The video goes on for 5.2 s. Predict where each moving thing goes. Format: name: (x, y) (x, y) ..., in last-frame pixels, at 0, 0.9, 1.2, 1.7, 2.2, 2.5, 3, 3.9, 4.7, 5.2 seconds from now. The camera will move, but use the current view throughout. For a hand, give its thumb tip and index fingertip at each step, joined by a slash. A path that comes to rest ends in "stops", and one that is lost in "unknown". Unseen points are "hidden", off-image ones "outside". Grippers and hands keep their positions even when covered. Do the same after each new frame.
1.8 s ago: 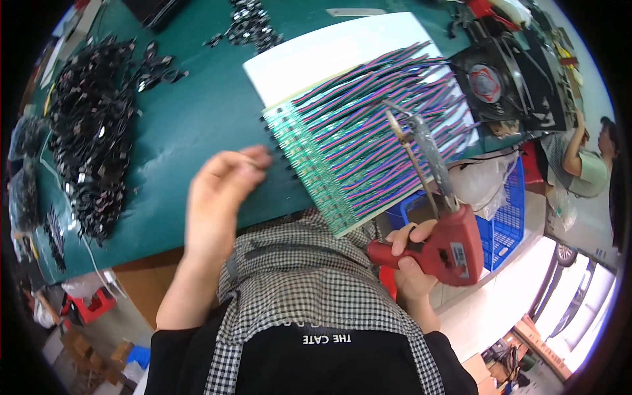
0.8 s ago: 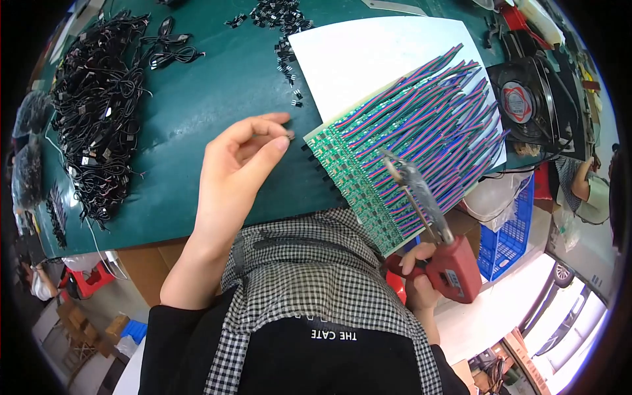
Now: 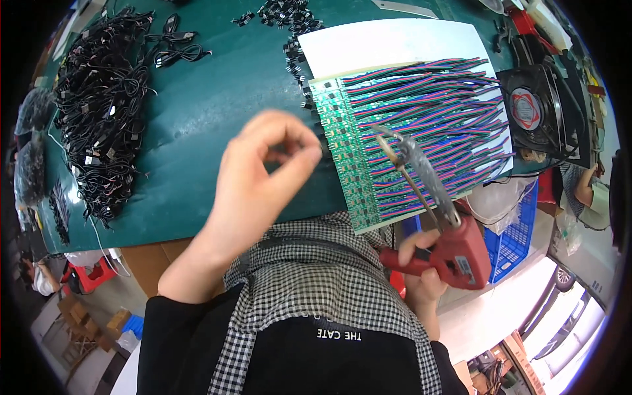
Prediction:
red soldering gun: (451, 232) (421, 259) (419, 258) (418, 260) (426, 260) (435, 258) (515, 296) (500, 281) (428, 262) (420, 262)
left hand: (312, 149)/(310, 146) (331, 171)/(326, 177) (332, 169)/(327, 175) (331, 170)/(325, 173) (331, 170)/(325, 173) (333, 171)/(324, 173) (296, 112)/(295, 94) (278, 138)/(284, 132) (333, 183)/(317, 158) (334, 183)/(318, 154)
right hand: (424, 278)/(414, 236) (394, 294)/(406, 262) (390, 295)/(409, 257) (391, 299)/(411, 258) (394, 288)/(400, 266) (420, 298)/(408, 265) (490, 316)/(493, 272) (483, 317)/(484, 272) (412, 298)/(403, 271) (395, 302)/(408, 262)

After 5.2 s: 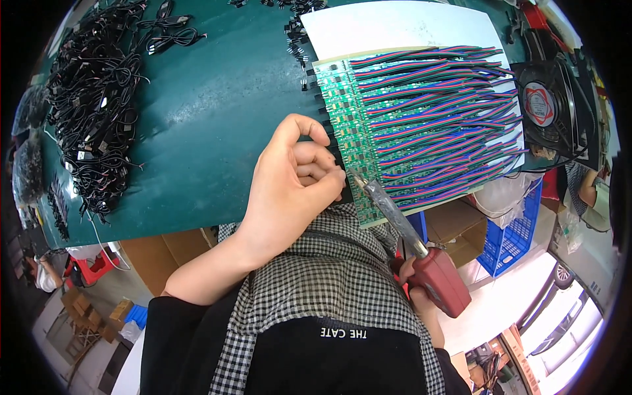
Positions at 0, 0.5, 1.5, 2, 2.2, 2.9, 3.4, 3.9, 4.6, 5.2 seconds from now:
red soldering gun: (425, 257) (424, 259) (446, 258) (455, 260) (455, 261) (435, 263) (421, 259) (418, 262) (417, 259) (426, 265)
right hand: (398, 296)/(413, 256) (401, 292)/(416, 257) (417, 297)/(420, 258) (438, 300)/(432, 254) (439, 303)/(434, 254) (426, 303)/(413, 259) (394, 293)/(408, 257) (391, 293)/(412, 257) (394, 296)/(409, 256) (402, 300)/(412, 264)

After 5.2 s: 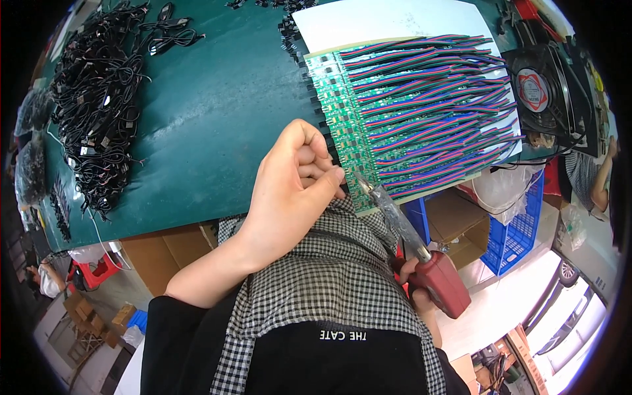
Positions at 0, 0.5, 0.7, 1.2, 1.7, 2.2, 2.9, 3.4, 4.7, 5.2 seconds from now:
red soldering gun: (427, 259) (443, 255) (443, 256) (448, 255) (439, 255) (425, 256) (421, 256) (418, 260) (443, 255) (438, 257)
left hand: (340, 169)/(323, 156) (280, 80)/(276, 66) (281, 65)/(276, 57) (288, 78)/(282, 63) (293, 151)/(290, 141) (332, 184)/(323, 172) (333, 185)/(326, 179) (332, 182)/(327, 179) (281, 49)/(268, 39) (267, 98)/(275, 99)
right hand: (403, 295)/(412, 259) (432, 303)/(412, 261) (432, 297)/(417, 263) (436, 300)/(419, 256) (423, 290)/(414, 261) (405, 296)/(407, 259) (399, 296)/(410, 257) (394, 298)/(415, 257) (433, 300)/(418, 257) (427, 302)/(416, 256)

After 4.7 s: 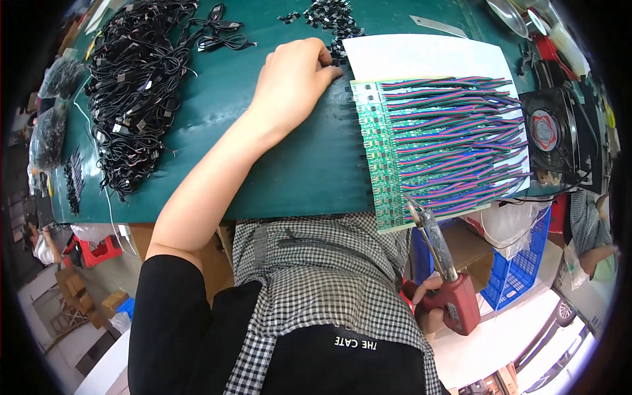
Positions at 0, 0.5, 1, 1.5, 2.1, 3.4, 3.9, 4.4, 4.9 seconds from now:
red soldering gun: (450, 280) (445, 282) (433, 288) (425, 287) (437, 288) (445, 288) (432, 290) stops
left hand: (334, 69)/(322, 58) (320, 113)/(325, 115) (368, 215)/(364, 204) (366, 210)/(359, 208) (363, 210)/(356, 205) (360, 239)/(361, 230) (367, 225)/(369, 220) (365, 222)/(366, 215) (368, 221)/(361, 212)
right hand: (437, 319)/(426, 280) (432, 322)/(425, 280) (413, 322)/(411, 292) (402, 322)/(419, 285) (405, 303)/(412, 298) (434, 323)/(419, 296) (418, 324)/(406, 298) (414, 325)/(419, 288) (408, 325)/(419, 289)

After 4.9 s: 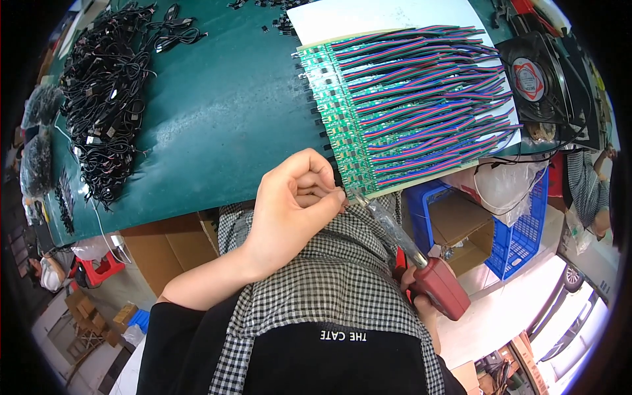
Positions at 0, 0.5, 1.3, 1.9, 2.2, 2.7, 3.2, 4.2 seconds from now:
red soldering gun: (424, 265) (420, 266) (474, 225) (502, 216) (471, 87) (424, 118) (436, 135) (435, 161)
bundled black USB cable: hidden hidden (184, 30) hidden hidden hidden hidden (295, 73)
left hand: (340, 195)/(329, 186) (339, 194)/(330, 190) (200, 47)/(196, 33) (205, 32)/(203, 24) (357, 152)/(348, 117) (376, 178)/(373, 165) (391, 184)/(389, 188) (312, 69)/(302, 60)
right hand: (407, 305)/(416, 265) (399, 304)/(418, 262) (468, 267)/(467, 222) (488, 275)/(488, 210) (425, 171)/(458, 114) (389, 183)/(448, 116) (402, 185)/(459, 122) (409, 216)/(428, 162)

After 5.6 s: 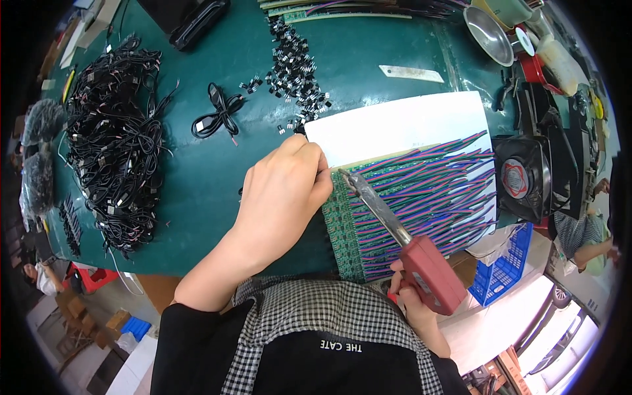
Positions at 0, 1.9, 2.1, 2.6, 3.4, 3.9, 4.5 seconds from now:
red soldering gun: (413, 247) (416, 263) (412, 262) (441, 261) (443, 260) (426, 259) (413, 262)
bundled black USB cable: (244, 194) (249, 172) (248, 170) (256, 171) stops
bundled black USB cable: (222, 110) (222, 110) (222, 110) (222, 110) (236, 129) hidden hidden
left hand: (322, 176)/(314, 173) (318, 189)/(317, 179) (322, 187)/(314, 186) (322, 190)/(324, 185) (237, 138)/(236, 129) (309, 202)/(327, 191) (304, 203)/(323, 192)
right hand: (387, 292)/(402, 254) (388, 306)/(405, 260) (386, 296)/(398, 272) (427, 310)/(423, 262) (428, 307)/(426, 260) (415, 303)/(412, 259) (383, 297)/(393, 274)

